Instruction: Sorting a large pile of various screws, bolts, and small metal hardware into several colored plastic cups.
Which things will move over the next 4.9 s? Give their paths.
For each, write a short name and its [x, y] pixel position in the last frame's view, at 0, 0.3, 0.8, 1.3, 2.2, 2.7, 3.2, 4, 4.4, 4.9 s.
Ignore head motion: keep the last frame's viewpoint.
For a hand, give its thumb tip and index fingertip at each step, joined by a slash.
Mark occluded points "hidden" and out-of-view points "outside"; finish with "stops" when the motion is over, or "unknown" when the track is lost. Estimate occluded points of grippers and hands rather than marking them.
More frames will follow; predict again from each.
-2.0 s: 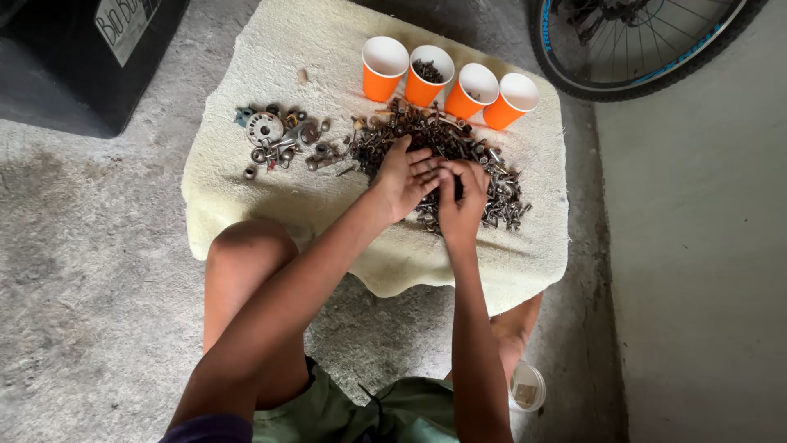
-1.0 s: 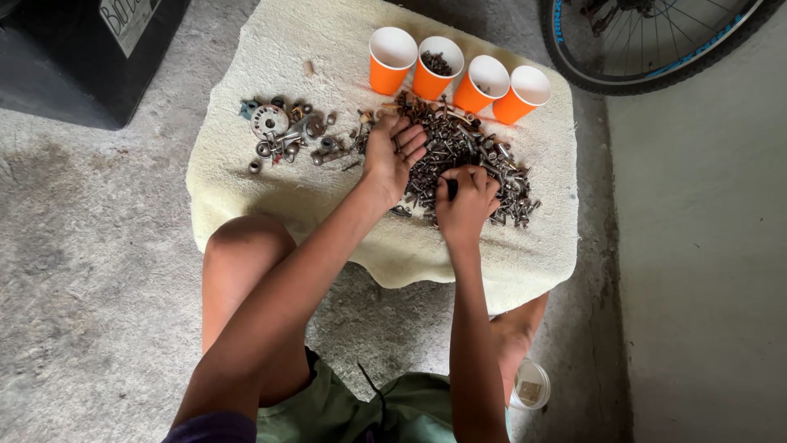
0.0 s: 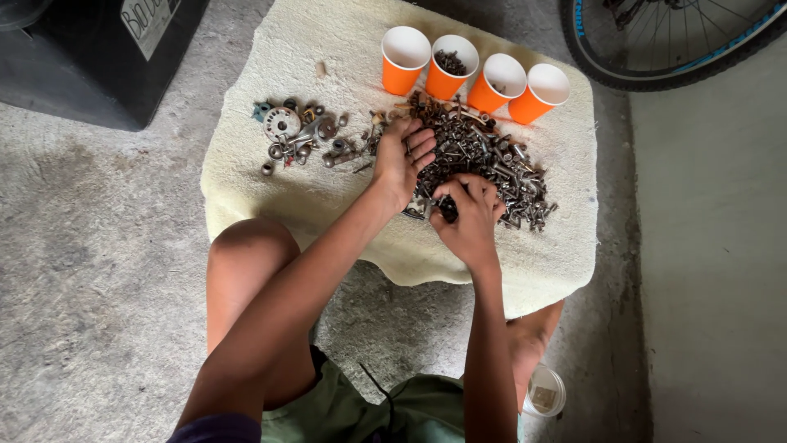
handful of small dark screws: [408, 153] [410, 153] [411, 157] [421, 166] [437, 182] [427, 184] [443, 201] [415, 171] [427, 176] [410, 158]
left hand: [405, 118]/[421, 122] [407, 120]/[424, 123] [410, 122]/[425, 127] [448, 148]/[457, 167] [437, 150]/[459, 159] [429, 149]/[448, 162] [441, 166]/[461, 192] [409, 138]/[430, 150] [421, 139]/[449, 159] [396, 123]/[426, 134]
right hand: [437, 217]/[438, 200] [459, 197]/[463, 186] [436, 202]/[434, 191] [466, 190]/[465, 187] [453, 215]/[463, 212] [470, 209]/[472, 213] [508, 200]/[488, 194] [434, 217]/[447, 211] [462, 184]/[464, 184] [468, 184]/[464, 173]

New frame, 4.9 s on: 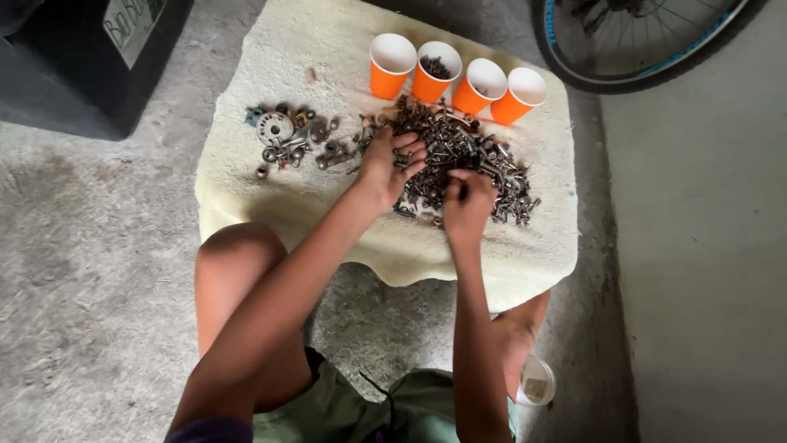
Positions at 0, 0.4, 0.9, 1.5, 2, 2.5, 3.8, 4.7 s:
right hand: [457, 184]/[453, 173] [442, 184]/[447, 166] [447, 179]/[451, 162] [460, 177]/[462, 166] [454, 166]/[454, 153] [442, 146]/[449, 137] [438, 139]/[439, 133] [463, 143]/[463, 127]

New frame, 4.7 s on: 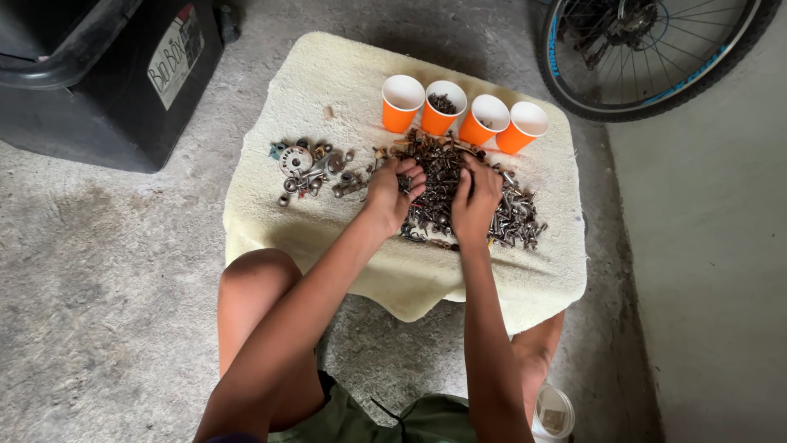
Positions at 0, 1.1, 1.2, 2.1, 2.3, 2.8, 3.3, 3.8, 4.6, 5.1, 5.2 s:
handful of small dark screws: [405, 183] [403, 186] [401, 185] [403, 189] [403, 189] [404, 188] [412, 188] [426, 197] [420, 195] [410, 187] [409, 188]
left hand: [393, 158]/[413, 163] [392, 157]/[412, 163] [394, 157]/[412, 163] [396, 161]/[414, 166] [396, 160]/[413, 166] [397, 160]/[414, 166] [405, 160]/[424, 168] [412, 169]/[434, 175] [409, 166]/[432, 175] [397, 159]/[422, 167] [396, 160]/[420, 168]
right hand: [466, 169]/[466, 155] [443, 175]/[442, 162] [442, 174]/[443, 165] [450, 171]/[447, 161] [452, 170]/[449, 160] [447, 173]/[449, 169] [463, 164]/[464, 170] [446, 182]/[442, 179] [453, 181]/[450, 180] [441, 189]/[445, 180] [439, 190]/[442, 182]

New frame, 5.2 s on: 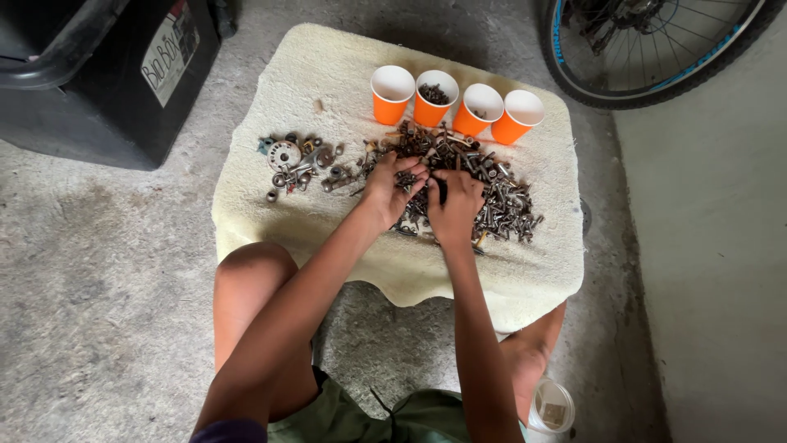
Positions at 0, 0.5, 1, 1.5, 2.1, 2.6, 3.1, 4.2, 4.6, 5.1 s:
handful of small dark screws: [405, 181] [416, 111] [421, 80] [423, 103] stops
left hand: [390, 152]/[415, 161] [390, 80]/[416, 87] [398, 42]/[420, 63] [414, 46]/[427, 67] [390, 84]/[403, 86] [381, 153]/[398, 149] [379, 153]/[395, 153] [401, 160]/[419, 167] [422, 186]/[420, 189] [425, 184]/[427, 190]
right hand: [434, 183]/[436, 175] [427, 184]/[431, 179] [430, 189]/[430, 186] [429, 191]/[431, 185] [440, 196]/[442, 184] [452, 199]/[450, 183] [444, 198]/[437, 190] [438, 185]/[438, 177] [439, 186]/[437, 182] [438, 190]/[438, 185]

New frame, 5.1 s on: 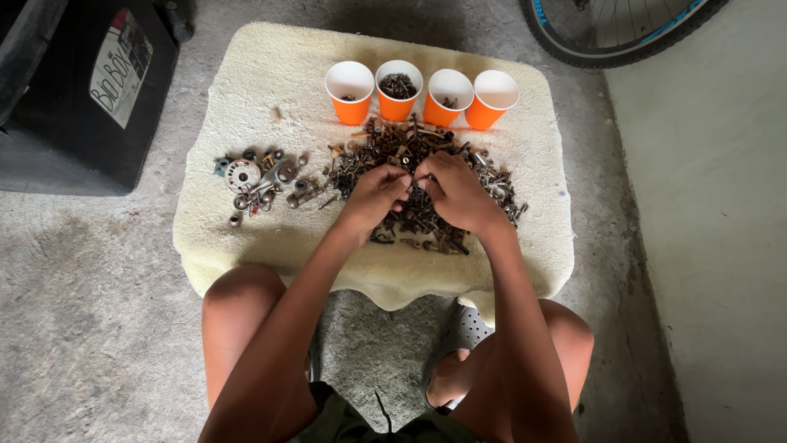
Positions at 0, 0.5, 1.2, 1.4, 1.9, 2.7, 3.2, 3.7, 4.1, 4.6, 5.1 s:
small metal bolt with fitting: [413, 185] [412, 180] [416, 166] [416, 165] [419, 166] [422, 179] [427, 205] [419, 171] [401, 163] [333, 158] hidden
left hand: [408, 178]/[411, 184] [409, 184]/[407, 175] [414, 175]/[414, 151] [414, 176]/[413, 148] [413, 174]/[412, 145] [417, 188]/[421, 165] [423, 215]/[428, 193] [412, 172]/[424, 156] [392, 163]/[403, 156] [319, 149]/[336, 147] [230, 144]/[238, 131]
right hand: [420, 185]/[420, 179] [424, 190]/[420, 180] [424, 169]/[423, 160] [424, 168]/[423, 161] [421, 166]/[417, 159] [422, 180]/[426, 172] [423, 210]/[421, 187] [425, 178]/[432, 153] [421, 183]/[424, 160] [421, 182]/[412, 171] [425, 184]/[416, 175]

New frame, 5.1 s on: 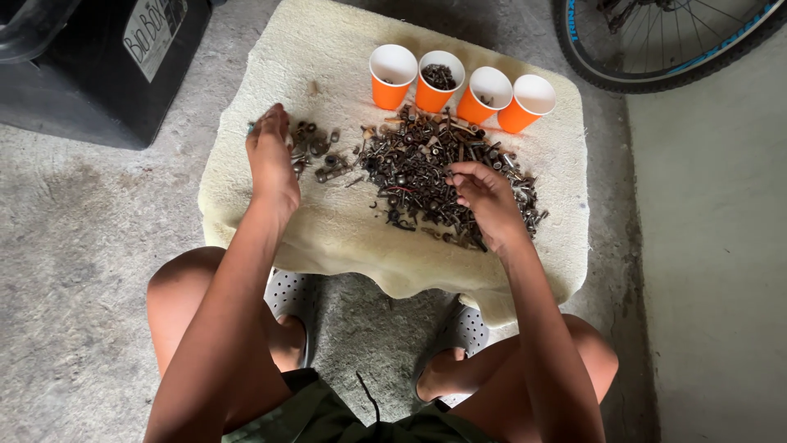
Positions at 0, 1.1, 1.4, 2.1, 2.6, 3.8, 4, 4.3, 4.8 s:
handful of metal nuts: hidden [392, 173] [392, 180] [405, 186] [391, 179] [387, 182] [385, 181] [388, 184] [392, 181]
left hand: [269, 114]/[277, 104] [379, 142]/[407, 149] [387, 146]/[411, 151] [399, 149]/[428, 161] [387, 146]/[412, 153] [378, 146]/[407, 158] [376, 147]/[405, 157] [383, 149]/[408, 160] [384, 146]/[410, 157]
right hand: [456, 181]/[447, 171] [460, 178]/[455, 169] [444, 190]/[446, 183] [440, 167]/[440, 161] [437, 190]/[440, 180] [435, 182]/[434, 173] [432, 186]/[436, 175] [435, 177]/[438, 172] [437, 184]/[436, 170]

